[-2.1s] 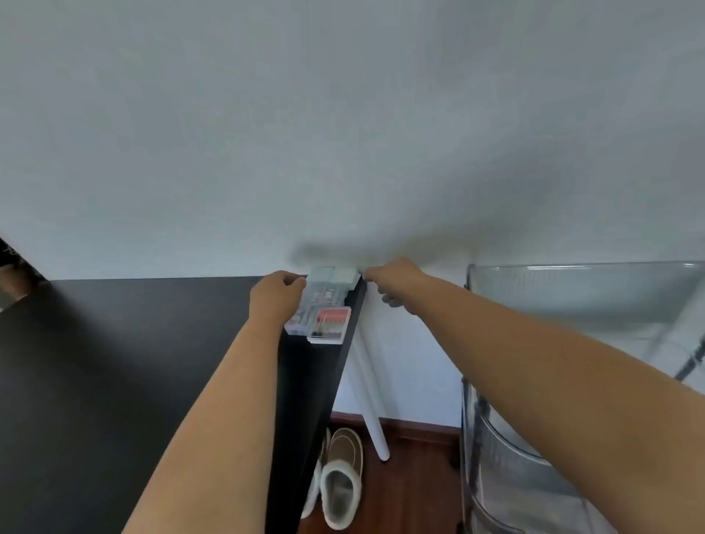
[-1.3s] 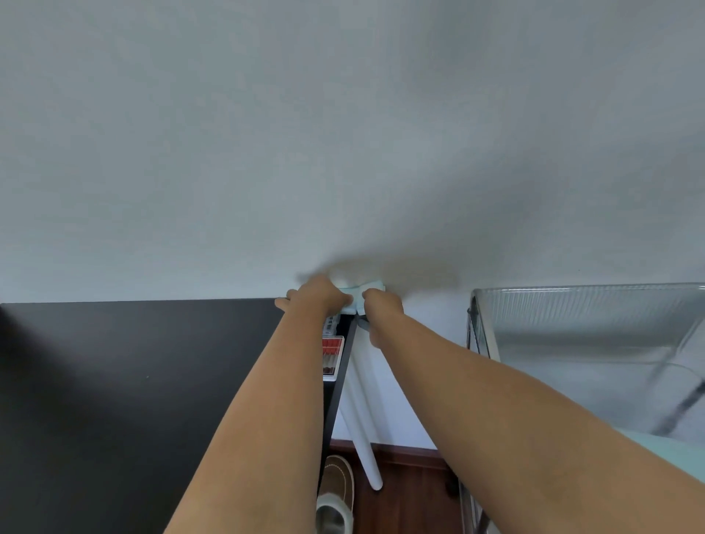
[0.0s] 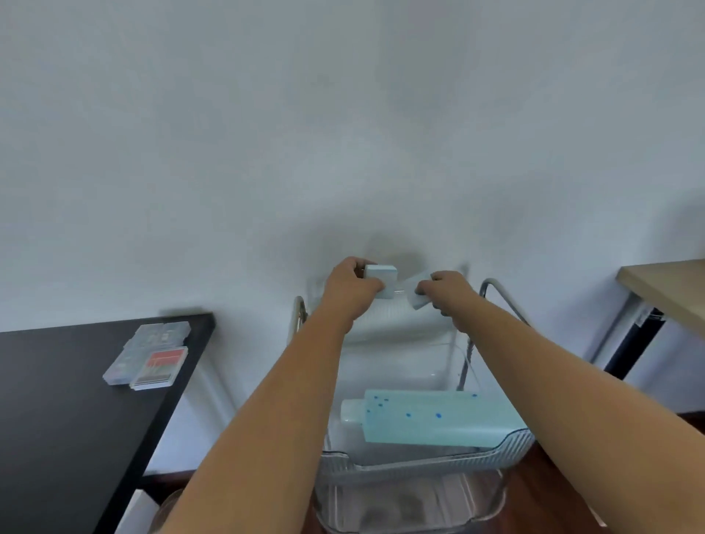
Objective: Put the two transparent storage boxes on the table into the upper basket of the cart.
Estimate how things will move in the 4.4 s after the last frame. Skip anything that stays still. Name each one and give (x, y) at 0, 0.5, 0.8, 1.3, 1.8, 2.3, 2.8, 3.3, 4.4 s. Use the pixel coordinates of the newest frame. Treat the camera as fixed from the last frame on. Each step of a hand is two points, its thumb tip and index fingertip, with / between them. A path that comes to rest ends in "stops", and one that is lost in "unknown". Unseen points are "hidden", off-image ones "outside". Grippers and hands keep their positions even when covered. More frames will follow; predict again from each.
small pale blue box: (381, 280) (420, 343) (433, 347) stops
small pale blue box: (416, 291) (446, 346) (451, 348) (449, 347) (446, 345) (458, 346) stops
small transparent storage box: (148, 336) (148, 336) (148, 336) (148, 336) (148, 336) (148, 336) (148, 336) (148, 336) (176, 325)
small transparent storage box: (173, 333) (173, 333) (173, 333) (173, 333) (173, 333) (173, 333) (173, 333) (173, 333) (204, 320)
left hand: (378, 284)/(375, 267) (410, 344)/(411, 338) (419, 348)/(417, 344) (424, 349)/(418, 349) (427, 351)/(420, 347) (404, 319)/(399, 318) (320, 249)/(319, 233) (151, 329)/(147, 312) (174, 323)/(162, 322)
right hand: (420, 292)/(431, 291) (456, 337)/(457, 344) (460, 337)/(460, 336) (463, 355)/(452, 331) (464, 345)/(451, 335) (456, 321)/(442, 310) (354, 275)/(341, 272) (229, 322)/(217, 327) (198, 327)/(213, 322)

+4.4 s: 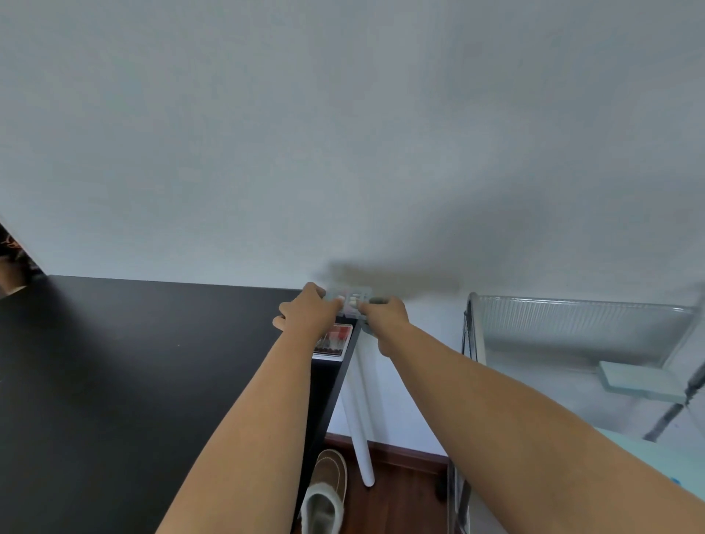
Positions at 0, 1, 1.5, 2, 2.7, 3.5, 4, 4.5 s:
small transparent storage box: (338, 302) (554, 293) (555, 387) (569, 386) (571, 374) stops
small transparent storage box: (359, 299) (601, 333) (595, 394) (598, 391) (597, 377) (608, 381) stops
left hand: (336, 299)/(324, 296) (543, 308)/(525, 300) (542, 372)/(539, 376) (570, 407)/(549, 370) (552, 385)/(558, 359) (553, 377)/(555, 339) (516, 266)/(518, 259) (297, 334)/(290, 333)
right hand: (356, 307)/(367, 304) (598, 323)/(611, 324) (610, 385)/(600, 378) (604, 405)/(584, 379) (595, 391)/(585, 368) (614, 379)/(593, 344) (558, 298)/(544, 284) (369, 339)/(369, 330)

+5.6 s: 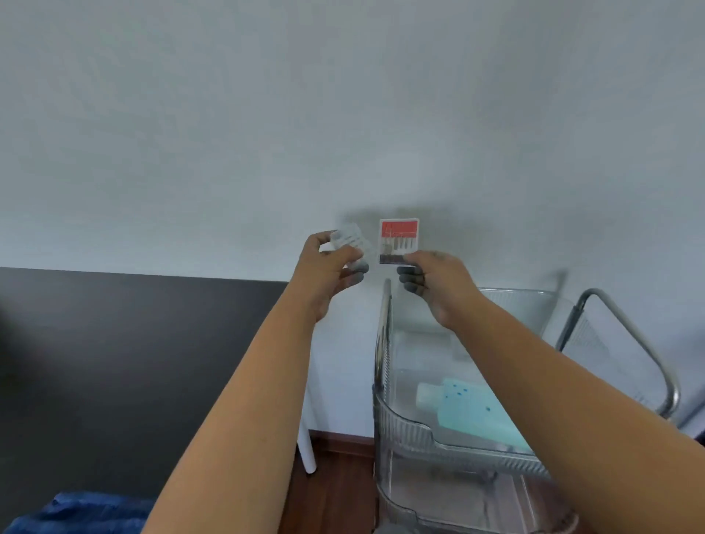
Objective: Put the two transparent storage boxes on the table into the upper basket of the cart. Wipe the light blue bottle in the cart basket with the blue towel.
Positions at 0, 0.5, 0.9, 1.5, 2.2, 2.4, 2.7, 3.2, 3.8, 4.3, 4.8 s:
small translucent plastic case: (350, 241) (447, 322) (444, 343) stops
clear case with red label: (399, 241) (502, 301) (501, 317) (490, 337) (480, 342) stops
left hand: (356, 252)/(343, 237) (451, 325)/(438, 321) (443, 339)/(431, 339) (447, 344)/(432, 338) (460, 364)/(453, 330) (467, 363)/(460, 330) (467, 361)/(460, 331) (469, 344)/(463, 316) (325, 361)/(327, 342) outside/(43, 499) outside/(32, 498)
right hand: (405, 259)/(401, 259) (519, 312)/(511, 306) (519, 320)/(513, 318) (513, 335)/(507, 334) (496, 354)/(478, 335) (495, 355)/(477, 334) (493, 354)/(476, 333) (495, 335)/(487, 314) (426, 340)/(419, 334) (151, 503)/(147, 474) outside/(108, 474)

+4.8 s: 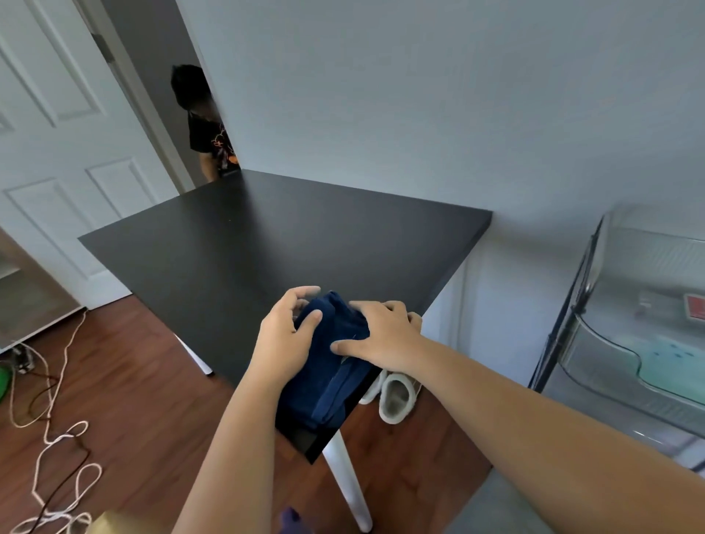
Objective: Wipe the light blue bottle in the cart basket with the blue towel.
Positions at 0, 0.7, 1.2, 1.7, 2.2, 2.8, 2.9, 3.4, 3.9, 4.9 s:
light blue bottle: (674, 369) (674, 369) (674, 369) outside outside outside outside outside outside outside
dark blue towel: (324, 361) (603, 315) outside outside outside outside outside outside outside outside
left hand: (315, 311)/(319, 290) (553, 246)/(570, 227) (643, 327)/(651, 305) (626, 356)/(627, 337) outside outside outside outside outside outside
right hand: (329, 341)/(347, 299) (609, 289)/(589, 277) outside outside outside outside outside outside outside outside

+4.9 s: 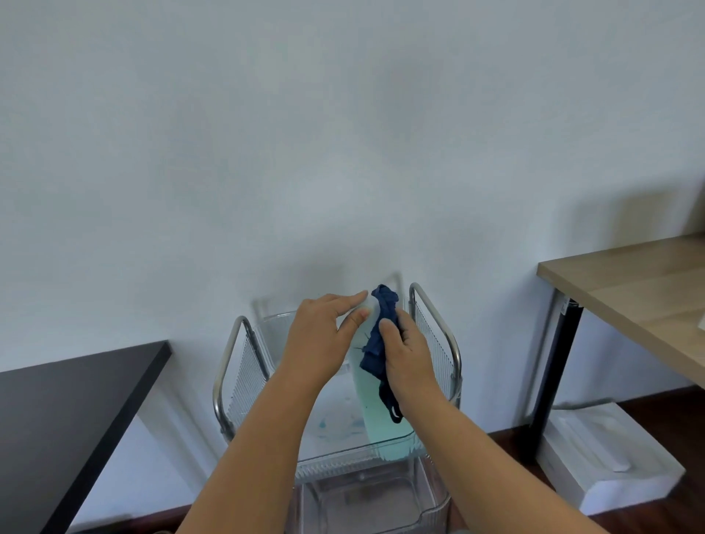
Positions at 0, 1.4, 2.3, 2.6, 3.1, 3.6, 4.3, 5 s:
light blue bottle: (373, 385) (341, 387) (329, 387) (321, 393) (328, 393) (302, 388) (291, 394) (295, 398)
dark blue towel: (381, 347) (370, 355) (362, 356) (349, 367) (363, 361) (327, 377) (323, 381) (336, 371)
left hand: (366, 306)/(366, 288) (331, 323)/(344, 311) (321, 328)/(323, 318) (323, 321)/(325, 321) (324, 328)/(322, 317) (308, 320)/(305, 318) (296, 319)/(286, 322) (293, 328)/(286, 327)
right hand: (381, 320)/(368, 311) (352, 320)/(339, 322) (336, 322)/(332, 320) (341, 330)/(328, 324) (336, 322)/(324, 326) (319, 354)/(317, 333) (321, 351)/(310, 335) (317, 334)/(303, 330)

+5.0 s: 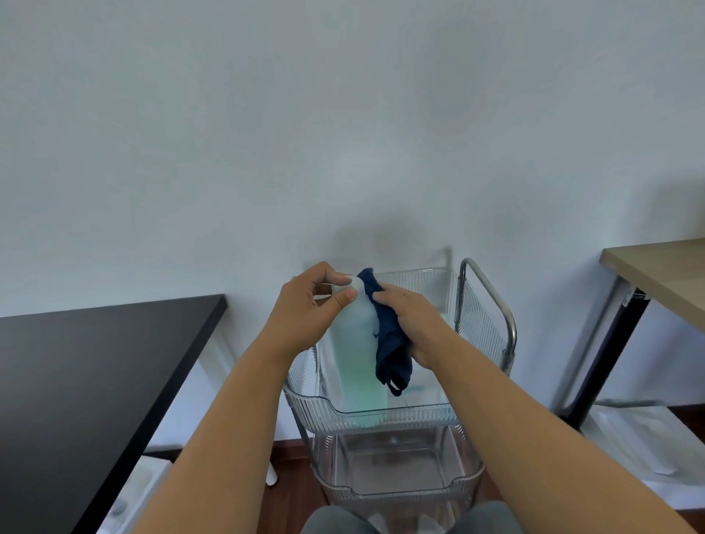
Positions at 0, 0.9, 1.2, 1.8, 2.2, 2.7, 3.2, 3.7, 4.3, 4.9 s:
light blue bottle: (356, 352) (350, 354) (350, 352) (343, 350) (334, 350) (336, 353) (337, 351) (339, 354) (334, 357) (338, 349)
dark blue towel: (390, 335) (377, 343) (377, 342) (373, 343) (368, 346) (366, 344) (374, 346) (382, 343) (364, 353) (411, 343)
left hand: (353, 289)/(348, 287) (332, 292)/(351, 283) (361, 290)/(344, 286) (336, 292)/(338, 284) (340, 288)/(333, 283) (335, 293)/(331, 286) (337, 298)/(331, 289) (339, 297)/(333, 288) (339, 301)/(334, 290) (361, 323)/(305, 290)
right hand: (374, 298)/(360, 293) (373, 312)/(368, 294) (371, 308)/(364, 291) (363, 300)/(352, 288) (358, 292)/(342, 288) (360, 303)/(351, 290) (359, 296)/(348, 300) (351, 291)/(336, 288) (363, 309)/(355, 294) (420, 304)/(418, 293)

